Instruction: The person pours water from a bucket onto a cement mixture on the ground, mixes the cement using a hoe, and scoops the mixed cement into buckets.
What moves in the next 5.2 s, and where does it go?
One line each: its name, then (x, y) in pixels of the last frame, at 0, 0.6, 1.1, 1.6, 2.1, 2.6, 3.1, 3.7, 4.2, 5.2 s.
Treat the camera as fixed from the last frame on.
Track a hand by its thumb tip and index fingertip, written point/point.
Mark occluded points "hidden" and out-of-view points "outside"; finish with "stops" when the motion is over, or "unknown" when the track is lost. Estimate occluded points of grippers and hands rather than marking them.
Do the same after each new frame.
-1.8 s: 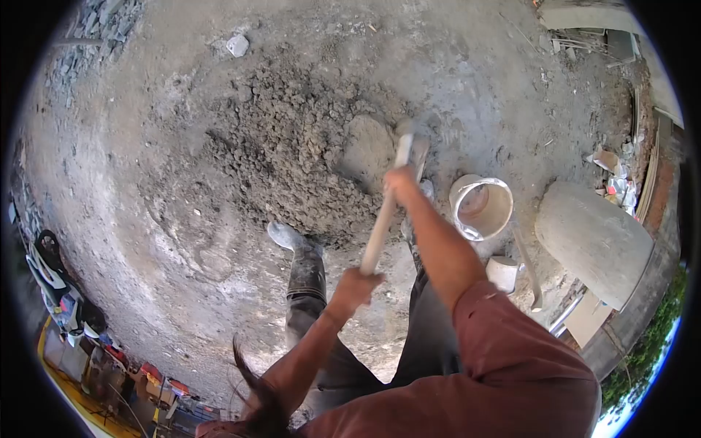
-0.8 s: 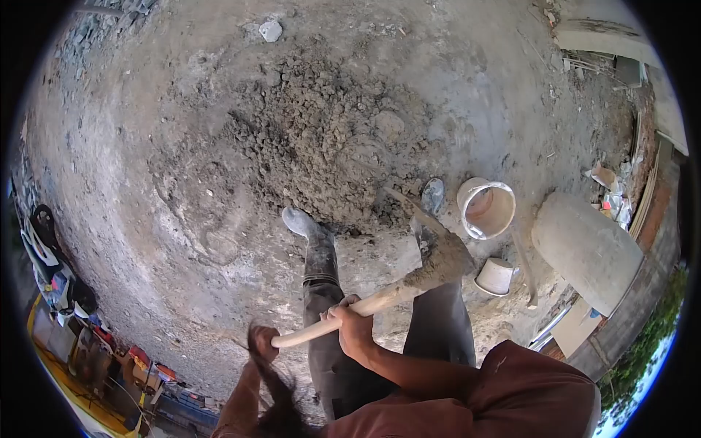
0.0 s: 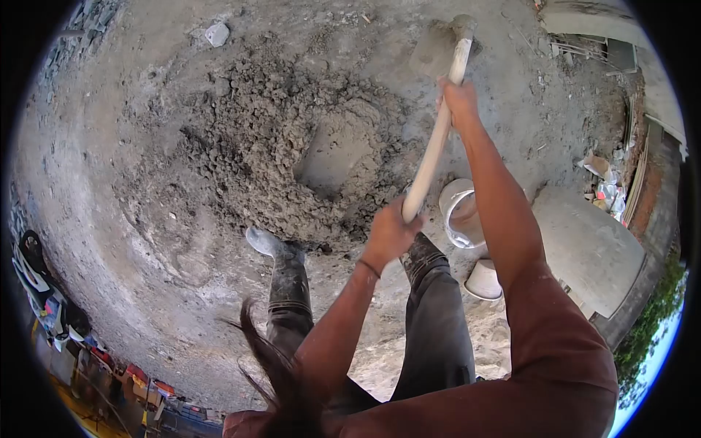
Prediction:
long wooden-handled hoe: (444, 120) (387, 240) (356, 311) (350, 193) (324, 162) (357, 284) (344, 300) (458, 160) (366, 223) (343, 307)
left hand: (422, 224)/(410, 212) (412, 368)/(383, 359) (243, 327)/(240, 326) (345, 299)/(338, 301) (359, 272)/(352, 279) (314, 391)/(301, 377) (247, 346)/(245, 344) (433, 273)/(421, 261) (354, 309)/(341, 307) (249, 345)/(243, 344)
right hand: (435, 86)/(442, 91) (365, 214)/(368, 216) (299, 317)/(307, 315) (341, 171)/(346, 172) (313, 134)/(319, 137) (355, 243)/(359, 247) (300, 300)/(309, 299) (446, 126)/(452, 131) (367, 195)/(369, 196) (290, 307)/(300, 307)

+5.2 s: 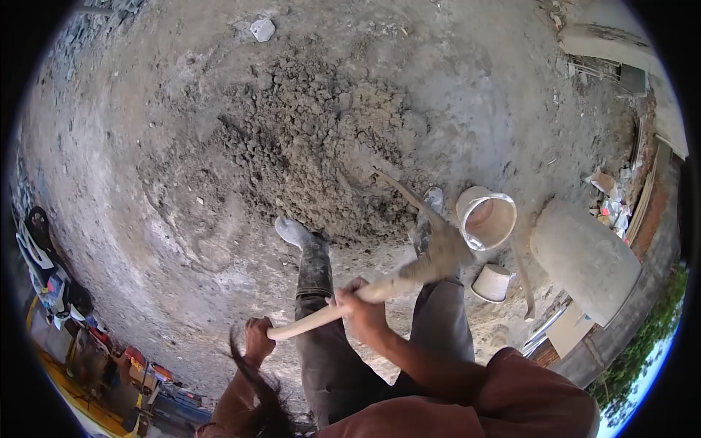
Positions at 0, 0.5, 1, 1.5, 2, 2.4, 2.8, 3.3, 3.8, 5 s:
long wooden-handled hoe: (378, 291) (447, 165) (395, 215) (362, 278) (361, 227) (437, 135) (372, 210) (377, 279) (345, 297) (412, 209)
left hand: (280, 327)/(273, 326) (407, 272)/(398, 265) (407, 306)/(389, 306) (269, 312)/(269, 313) (305, 316)/(296, 315) (425, 248)/(413, 247) (394, 301)/(386, 306) (295, 337)/(291, 336) (267, 344)/(263, 343) (405, 277)/(400, 276)
right hand: (339, 286)/(348, 287) (439, 133)/(443, 136) (381, 187)/(383, 188) (359, 271)/(363, 273) (358, 205)/(362, 207) (424, 93)/(431, 97) (359, 176)/(368, 173) (387, 252)/(390, 251) (343, 277)/(349, 277) (406, 175)/(405, 181)

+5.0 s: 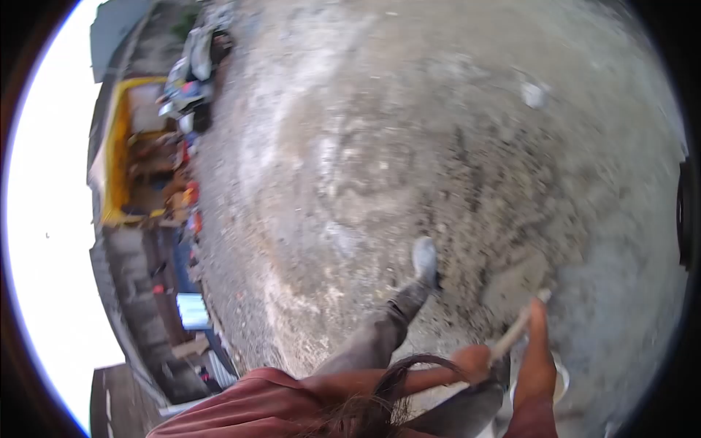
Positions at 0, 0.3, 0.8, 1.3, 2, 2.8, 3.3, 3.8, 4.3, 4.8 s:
long wooden-handled hoe: (522, 320) (527, 316) (531, 310) (529, 311) (532, 310) (440, 334) (468, 308) (576, 246) (524, 289) (461, 327)
left hand: (484, 360)/(480, 357) (499, 353)/(500, 349) (501, 349)/(503, 342) (500, 351)/(500, 344) (500, 360)/(491, 351) (359, 288)/(358, 285) (392, 357)/(388, 346) (522, 320)/(518, 312) (494, 362)/(484, 355) (377, 293)/(379, 293)
right hand: (534, 292)/(529, 296) (542, 295)/(537, 299) (543, 291)/(538, 295) (544, 289)/(538, 294) (536, 286)/(538, 290) (440, 328)/(446, 330) (487, 277)/(486, 283) (590, 205)/(590, 212) (528, 260)/(528, 263) (470, 316)/(474, 319)

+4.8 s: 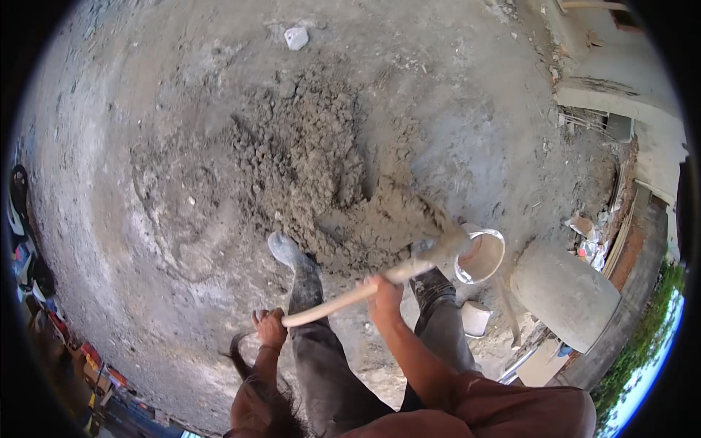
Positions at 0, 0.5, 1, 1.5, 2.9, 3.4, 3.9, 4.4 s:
long wooden-handled hoe: (372, 287) (378, 242) (436, 234) (428, 241) (426, 252) (430, 254) (435, 256) (439, 258)
small white bucket: (474, 319) (474, 319) (474, 319) (474, 319) (554, 298) (535, 259) (512, 222) (487, 186)
left hand: (280, 318)/(281, 317) (337, 326)/(325, 324) (421, 309)/(415, 313) (418, 304)/(414, 306) (414, 304)/(406, 303) unknown
right hand: (372, 275)/(378, 274) (375, 212)/(377, 215) (469, 303)/(463, 304) (451, 359)/(447, 360) (550, 335)/(556, 332) unknown

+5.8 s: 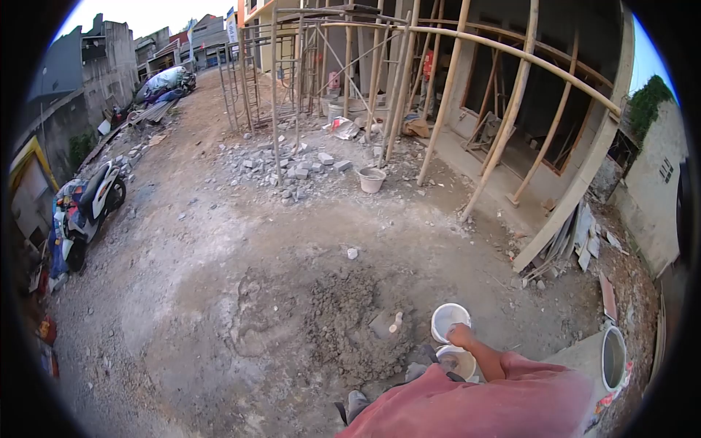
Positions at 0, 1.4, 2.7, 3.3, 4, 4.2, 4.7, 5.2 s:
long wooden-handled hoe: (394, 323) (394, 323) (394, 323) (394, 323) (396, 330) (408, 314) (396, 325) (431, 302)
left hand: outside (323, 380)/(314, 379) outside (392, 313)/(385, 319) (399, 369)/(392, 369) (405, 359)/(400, 360) (398, 341)/(394, 346) (446, 293)/(442, 301)
right hand: (443, 338)/(447, 338) (447, 379)/(450, 382) (462, 406)/(462, 407) (481, 360)/(477, 364) (389, 330)/(391, 334) (401, 312)/(405, 315) (396, 325)/(397, 327) (418, 313)/(421, 316)

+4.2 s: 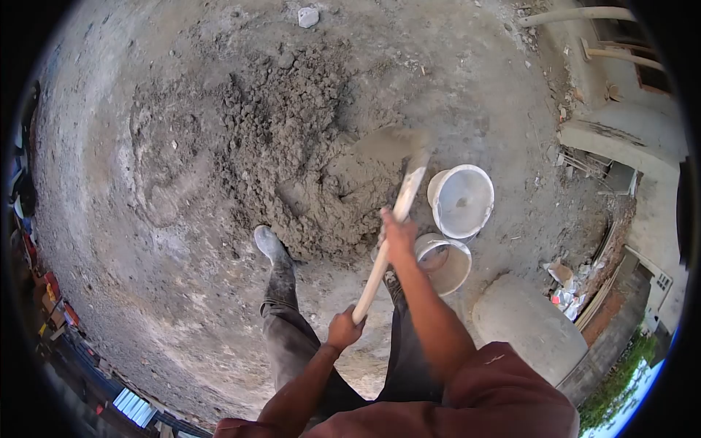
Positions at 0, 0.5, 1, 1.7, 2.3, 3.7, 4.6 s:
long wooden-handled hoe: (396, 219) (367, 231) (458, 256) (456, 249) (445, 173) (496, 262) (441, 277)
left hand: (367, 315)/(358, 307) (359, 301)/(349, 299) (507, 328)/(484, 322) (373, 290)/(372, 283) (402, 263)/(387, 253) (387, 311)/(387, 303) (474, 365)/(442, 359)
right hand: (384, 208)/(390, 214) (368, 204)/(370, 205) (419, 215)/(423, 219) (471, 230)/(471, 237) (445, 141)/(447, 149) (504, 241)/(515, 242) (410, 231)/(417, 235)

